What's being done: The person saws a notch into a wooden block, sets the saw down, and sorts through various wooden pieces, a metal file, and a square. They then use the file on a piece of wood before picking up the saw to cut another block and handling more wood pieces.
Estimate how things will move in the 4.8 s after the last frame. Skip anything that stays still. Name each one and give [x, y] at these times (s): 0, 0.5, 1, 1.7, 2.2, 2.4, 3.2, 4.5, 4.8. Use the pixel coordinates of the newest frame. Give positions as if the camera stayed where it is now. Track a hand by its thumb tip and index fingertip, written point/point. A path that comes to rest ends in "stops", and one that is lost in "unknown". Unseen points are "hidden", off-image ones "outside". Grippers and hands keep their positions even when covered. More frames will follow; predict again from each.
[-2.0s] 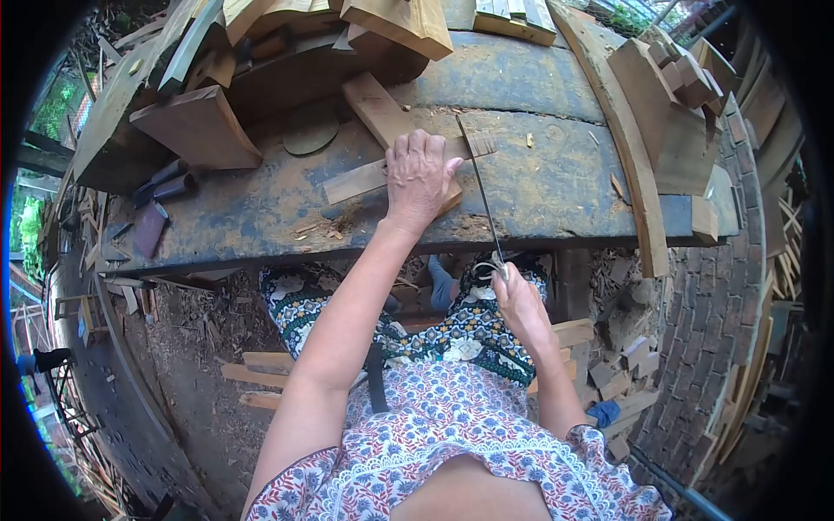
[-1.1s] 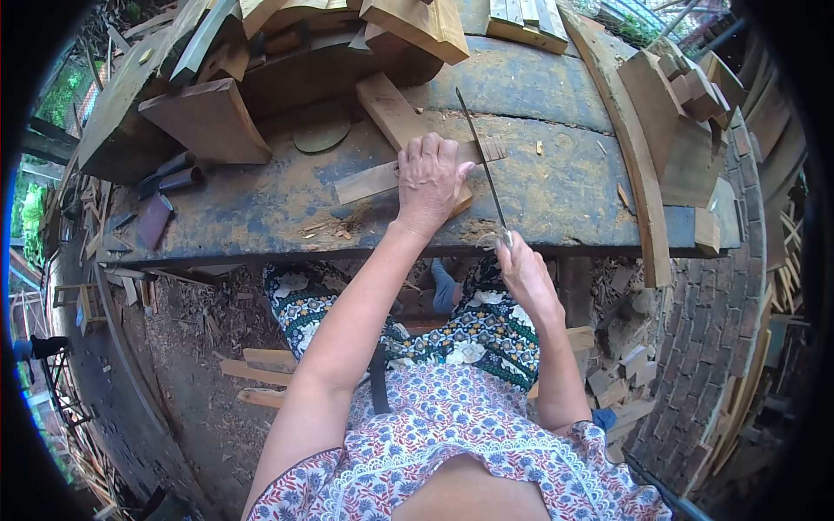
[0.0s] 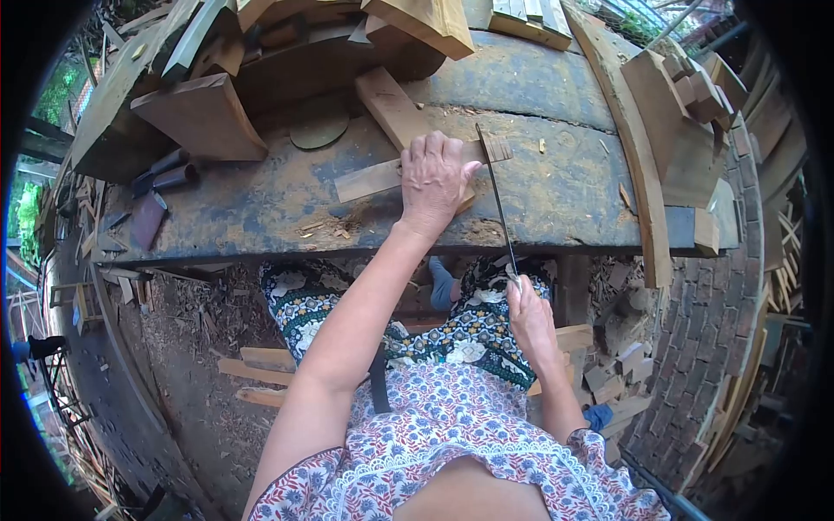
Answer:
narrow-bladed hand saw: [503, 219] [498, 198] [494, 176] [493, 176] [503, 207] [493, 174] [496, 184] [496, 184] [500, 198]
right hand: [511, 282]/[515, 284] [508, 260]/[512, 262] [506, 234]/[511, 240] [504, 233]/[508, 238] [511, 263]/[517, 268] [504, 231]/[510, 237] [506, 244]/[512, 249] [508, 241]/[514, 248] [509, 256]/[515, 262]

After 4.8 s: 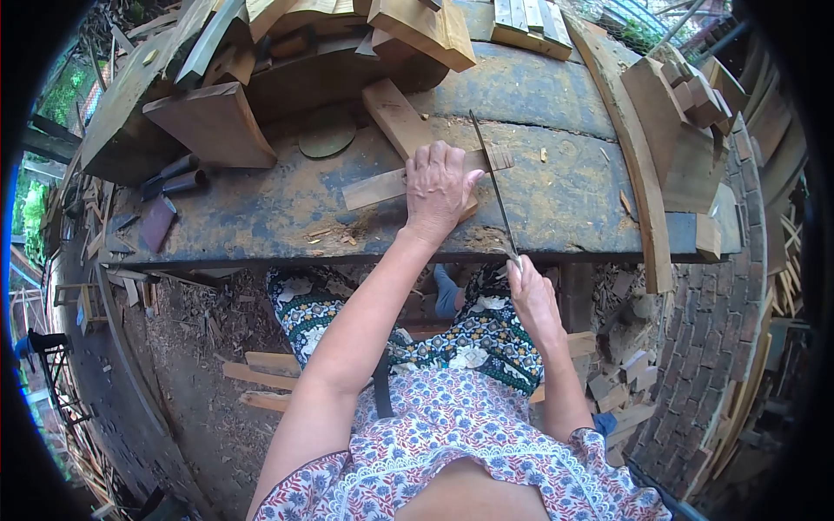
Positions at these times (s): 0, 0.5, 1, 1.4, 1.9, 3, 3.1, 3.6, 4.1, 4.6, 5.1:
narrow-bladed hand saw: [502, 206] [495, 185] [499, 196] [499, 196] [497, 188] [503, 201] [503, 201] [501, 198] [503, 203] [502, 202] [496, 187]
right hand: [510, 263]/[517, 268] [507, 240]/[514, 247] [511, 251]/[516, 258] [509, 253]/[516, 259] [509, 244]/[515, 249] [515, 253]/[520, 260] [515, 253]/[520, 259] [512, 251]/[519, 256] [513, 257]/[520, 262] [512, 253]/[518, 258] [506, 239]/[512, 242]

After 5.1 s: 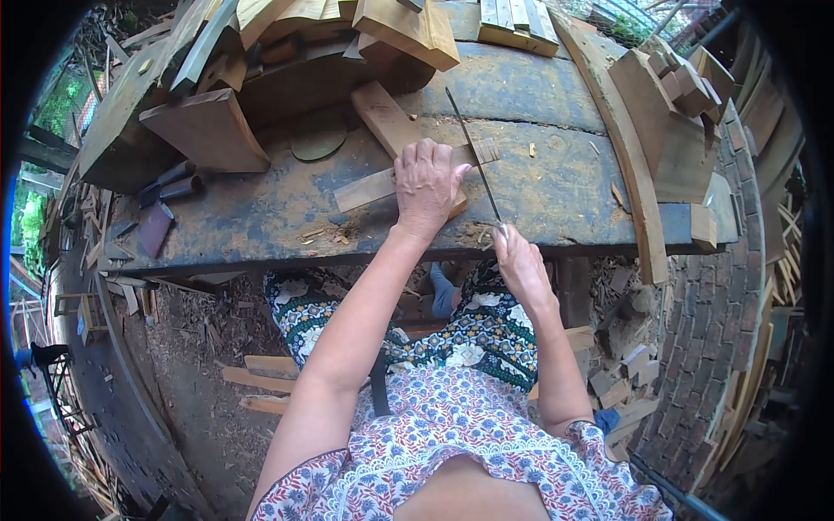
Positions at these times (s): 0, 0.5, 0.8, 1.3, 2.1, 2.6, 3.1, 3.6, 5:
narrow-bladed hand saw: [485, 182] [486, 182] [492, 199] [485, 179] [488, 189] [487, 184] [495, 205] [496, 207] [498, 212]
right hand: [496, 233]/[503, 237] [500, 234]/[507, 240] [502, 252]/[509, 256] [495, 227]/[501, 230] [498, 240]/[505, 245] [500, 232]/[506, 238] [506, 257]/[515, 264] [509, 260]/[518, 264] [507, 265]/[516, 271]

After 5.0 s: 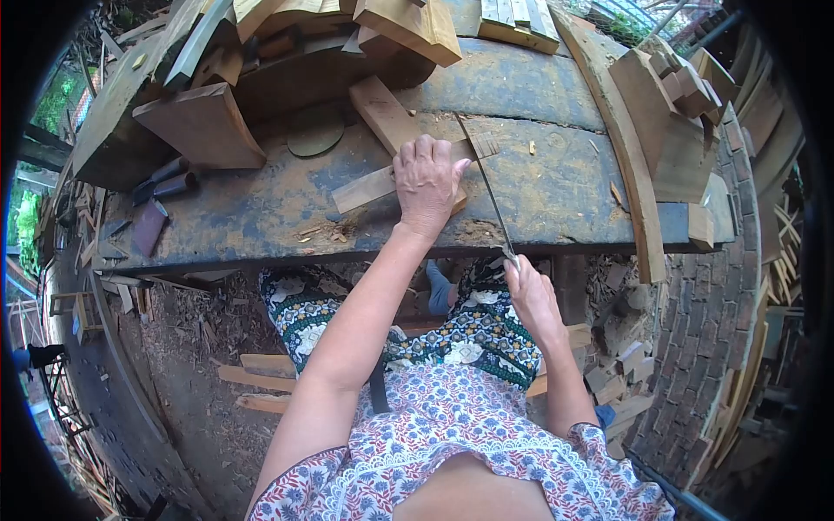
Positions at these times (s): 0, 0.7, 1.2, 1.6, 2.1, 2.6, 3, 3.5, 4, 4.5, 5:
narrow-bladed hand saw: [498, 210] [490, 192] [502, 207] [497, 194] [491, 198] [490, 207] [518, 185] [493, 223] [507, 255] [481, 188] [471, 165]
left hand: [464, 164]/[447, 149] [463, 163]/[446, 149] [462, 162]/[445, 147] [466, 165]/[448, 147] [453, 170]/[442, 148] [451, 175]/[442, 153] [450, 175]/[442, 156] [450, 177]/[442, 156] [453, 153]/[437, 151] [446, 151]/[436, 150] [445, 150]/[435, 151]
right hand: [507, 264]/[515, 270] [500, 246]/[507, 249] [512, 256]/[516, 262] [512, 242]/[517, 248] [507, 248]/[512, 250] [501, 256]/[501, 257] [519, 261]/[520, 242] [511, 278]/[518, 246] [518, 302]/[525, 282] [495, 230]/[500, 220] [490, 220]/[497, 214]

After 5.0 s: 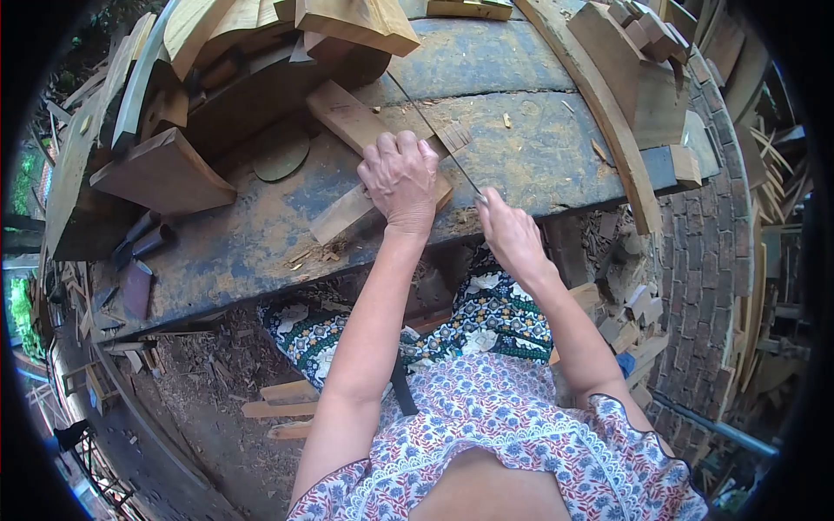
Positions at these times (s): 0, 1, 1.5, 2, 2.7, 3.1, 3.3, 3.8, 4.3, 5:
narrow-bladed hand saw: [450, 154] [488, 215] [480, 208] [463, 172] [467, 180] [450, 152] [469, 184] [449, 146] [468, 181] [456, 161]
right hand: [481, 206]/[486, 198] [511, 266]/[514, 260] [506, 267]/[512, 264] [490, 228]/[496, 227] [491, 238]/[497, 237] [477, 207]/[483, 207] [495, 239]/[499, 238] [473, 196]/[480, 197] [496, 239]/[502, 237] [479, 210]/[486, 208]

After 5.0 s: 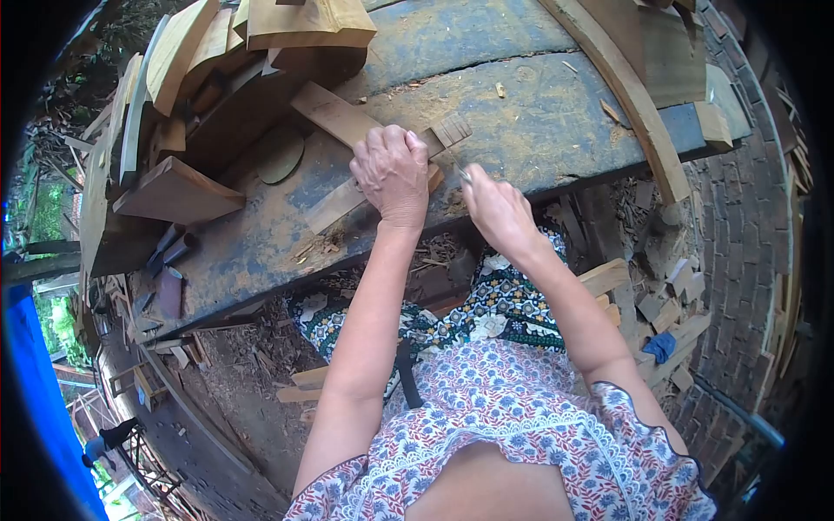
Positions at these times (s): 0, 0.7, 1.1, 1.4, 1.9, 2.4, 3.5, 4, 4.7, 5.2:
narrow-bladed hand saw: [439, 141] [435, 135] [474, 193] [433, 130] [420, 123] [432, 122] hidden [230, 235] [231, 221] [343, 273]
short wooden strip with saw cuts: [388, 175] [391, 175] [389, 174] [379, 177] [354, 173] [326, 129] [160, 294] [136, 306] [121, 307] [121, 307]
left hand: [410, 136]/[400, 142] [408, 135]/[400, 140] [409, 137]/[400, 142] [409, 136]/[399, 141] [385, 183]/[358, 160] [368, 154]/[334, 132] [190, 297]/[178, 289] [150, 297]/[141, 295] [145, 291]/[137, 296] [100, 164]/[137, 165]
right hand: [469, 189]/[479, 186] [462, 177]/[471, 178] [503, 243]/[510, 241] [467, 189]/[478, 187] [459, 177]/[471, 176] [443, 160]/[453, 158] [384, 256]/[395, 243] [244, 233]/[239, 212] [252, 223]/[245, 204] [339, 309]/[359, 309]

